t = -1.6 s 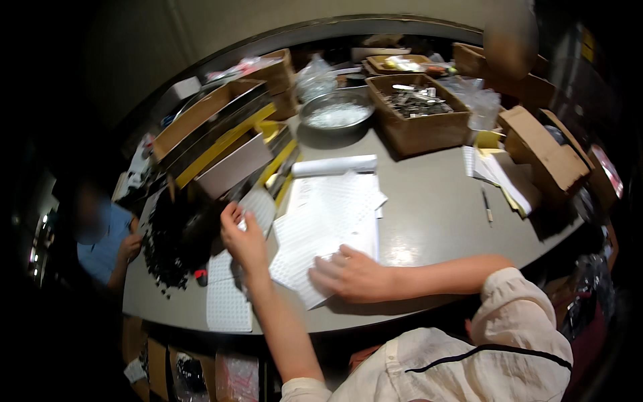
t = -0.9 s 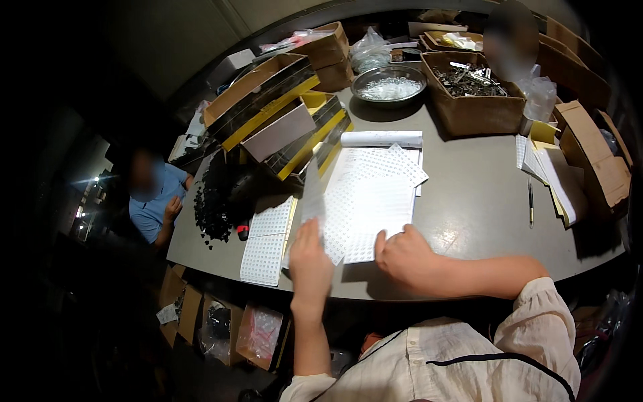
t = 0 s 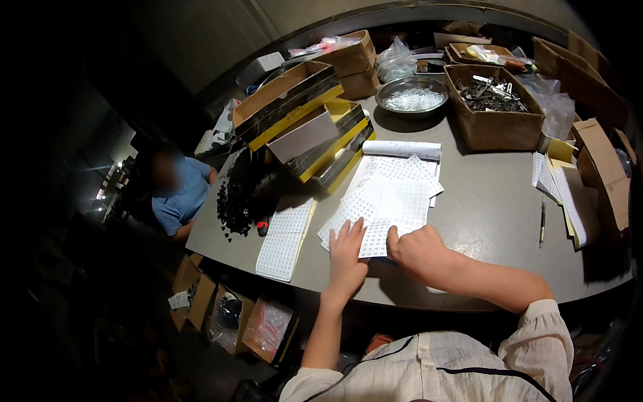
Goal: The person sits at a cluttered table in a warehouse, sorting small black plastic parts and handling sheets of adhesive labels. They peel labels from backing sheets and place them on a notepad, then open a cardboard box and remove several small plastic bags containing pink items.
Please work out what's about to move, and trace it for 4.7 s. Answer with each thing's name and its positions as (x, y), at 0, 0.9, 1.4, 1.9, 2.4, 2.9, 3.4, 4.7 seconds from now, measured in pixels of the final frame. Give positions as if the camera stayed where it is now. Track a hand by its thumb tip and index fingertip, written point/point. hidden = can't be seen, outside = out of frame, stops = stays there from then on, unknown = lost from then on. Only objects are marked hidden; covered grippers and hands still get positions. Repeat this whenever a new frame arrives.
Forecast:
black pen: (543, 221) (543, 221) (543, 221) (543, 221) (543, 221) (545, 198) (549, 186) (544, 205)
white label sheet: (395, 218) (379, 202) (379, 202) (379, 202) (379, 202) (379, 202) (379, 202) hidden
left hand: (361, 247)/(364, 228) outside/(402, 220) outside/(483, 257) outside/(459, 250) (432, 245)/(427, 202) (418, 222)/(414, 200) (408, 218)/(398, 195) (396, 206)/(378, 181)
right hand: (399, 258)/(398, 233) (388, 263)/(391, 250) (385, 269)/(382, 247) (383, 267)/(380, 244) (412, 249)/(409, 229) (553, 219)/(552, 212) (552, 208)/(552, 195) unknown

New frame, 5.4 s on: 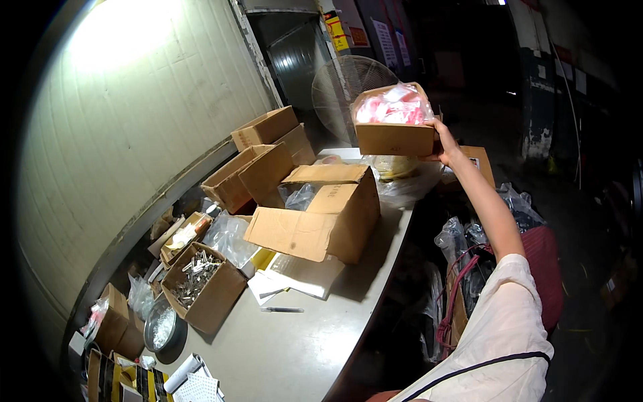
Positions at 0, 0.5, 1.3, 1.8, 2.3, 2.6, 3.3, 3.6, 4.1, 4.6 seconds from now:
small cardboard box of pink zip bags: (394, 123) (330, 171) (335, 169) (323, 179) (323, 172) stops
right hand: (427, 120)/(418, 127) (378, 138)/(373, 154) (383, 137)/(378, 147) (342, 175)/(329, 140) (329, 144)/(334, 138) (313, 148)/(321, 139) (341, 135)/(339, 129) (357, 117)/(360, 115) (337, 123)/(335, 123) (336, 147)/(347, 143)

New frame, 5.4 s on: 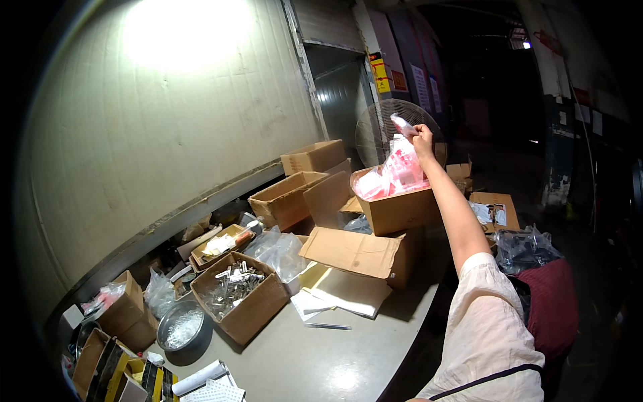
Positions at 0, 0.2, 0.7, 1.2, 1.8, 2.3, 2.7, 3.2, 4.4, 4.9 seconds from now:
large pack of red-striped zip bags: hidden hidden hidden (401, 144) (404, 163) (355, 271) outside outside (267, 391) (315, 296)
left hand: outside outside outside outside outside outside outside outside (253, 393)/(248, 393) (269, 326)/(259, 323)
right hand: (413, 137)/(410, 127) (405, 134)/(404, 135) (398, 160)/(401, 158) (400, 132)/(396, 132) (410, 112)/(404, 123) (342, 237)/(327, 241) outside (236, 401)/outside (256, 382)/(256, 383) (349, 267)/(345, 264)

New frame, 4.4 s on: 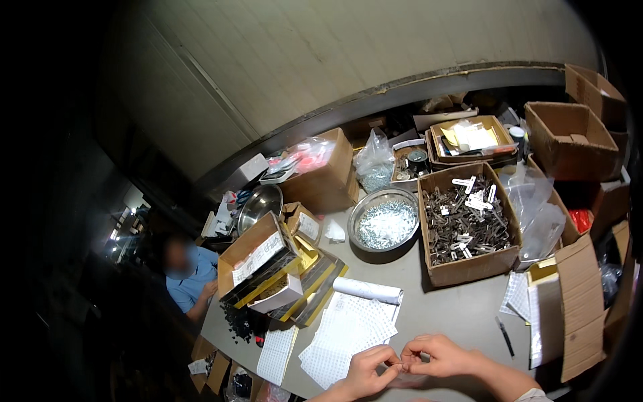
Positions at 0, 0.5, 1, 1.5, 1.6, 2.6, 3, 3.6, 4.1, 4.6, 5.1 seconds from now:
large pack of red-striped zip bags: (407, 378) outside hidden (509, 303) (482, 314) (500, 309) (523, 305) (526, 300) (549, 281) hidden (625, 225)
small pack of pink zip bags: hidden hidden hidden hidden hidden hidden hidden hidden hidden (593, 279) (610, 262)
left hand: (397, 365)/(394, 363) outside (625, 260)/(617, 267) (480, 273)/(484, 271) (449, 283)/(457, 282) (473, 282)/(476, 281) (502, 279)/(504, 278) (506, 270)/(508, 268) (530, 245)/(537, 246) unknown
right hand: (407, 369)/(408, 364) outside unknown

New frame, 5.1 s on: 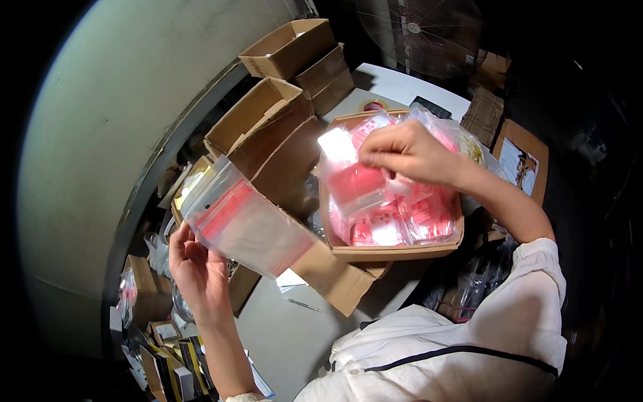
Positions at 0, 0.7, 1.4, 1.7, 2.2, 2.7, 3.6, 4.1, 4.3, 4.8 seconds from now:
large pack of red-striped zip bags: (246, 218) (184, 230) (380, 167) (377, 179) (362, 179) (324, 162) (333, 176) (331, 184) (330, 184) (327, 180)
small pack of pink zip bags: (354, 179) (317, 314) stops
small pack of pink zip bags: hidden hidden hidden hidden hidden hidden (362, 278) (287, 349) stops
bundle of clear zip bags: hidden hidden hidden hidden (372, 132) (294, 125) (302, 120) (278, 121) (277, 120) (278, 133)
left hand: (180, 226)/(191, 217) (136, 248)/(142, 232) (412, 202)/(390, 123) (401, 190)/(399, 146) (361, 155)/(350, 139) (308, 159)/(298, 145) (309, 149)/(299, 144) (295, 152)/(284, 135) (294, 150)/(283, 138) (293, 163)/(282, 140)
right hand: (369, 164)/(373, 166) (328, 240)/(294, 196) (461, 148)/(453, 116) (433, 153)/(437, 123) (463, 148)/(471, 118) (385, 185)/(376, 159) (385, 259)/(346, 254) (391, 172)/(392, 158) (384, 167)/(389, 152) (379, 152)/(384, 145)

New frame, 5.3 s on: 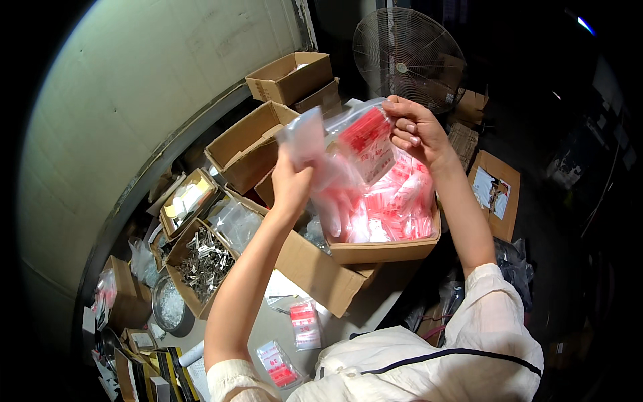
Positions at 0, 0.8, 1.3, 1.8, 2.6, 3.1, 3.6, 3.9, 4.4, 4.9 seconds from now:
large pack of red-striped zip bags: (335, 186) (331, 190) (331, 190) (331, 190) (331, 190) (331, 190) (331, 190) (356, 180) (379, 212) (392, 211)
small pack of pink zip bags: (364, 143) (231, 288) (262, 360) (249, 351) (245, 347) stops
left hand: (309, 169)/(307, 144) (230, 290)/(225, 277) (255, 369)/(245, 366) (294, 361)/(258, 352) (286, 366)/(258, 354) (262, 368)/(247, 362) (326, 245)/(288, 211) (361, 205)/(341, 161) (402, 246)/(413, 217) (375, 205)/(378, 193)
right hand: (387, 102)/(388, 107) (369, 180)/(357, 151) (360, 253)/(343, 244) (325, 312)/(309, 312) (329, 379)/(324, 373) (371, 285)/(356, 278) (410, 159)/(420, 127) (378, 182)/(370, 152) (419, 194)/(407, 189) (411, 199)/(409, 191)

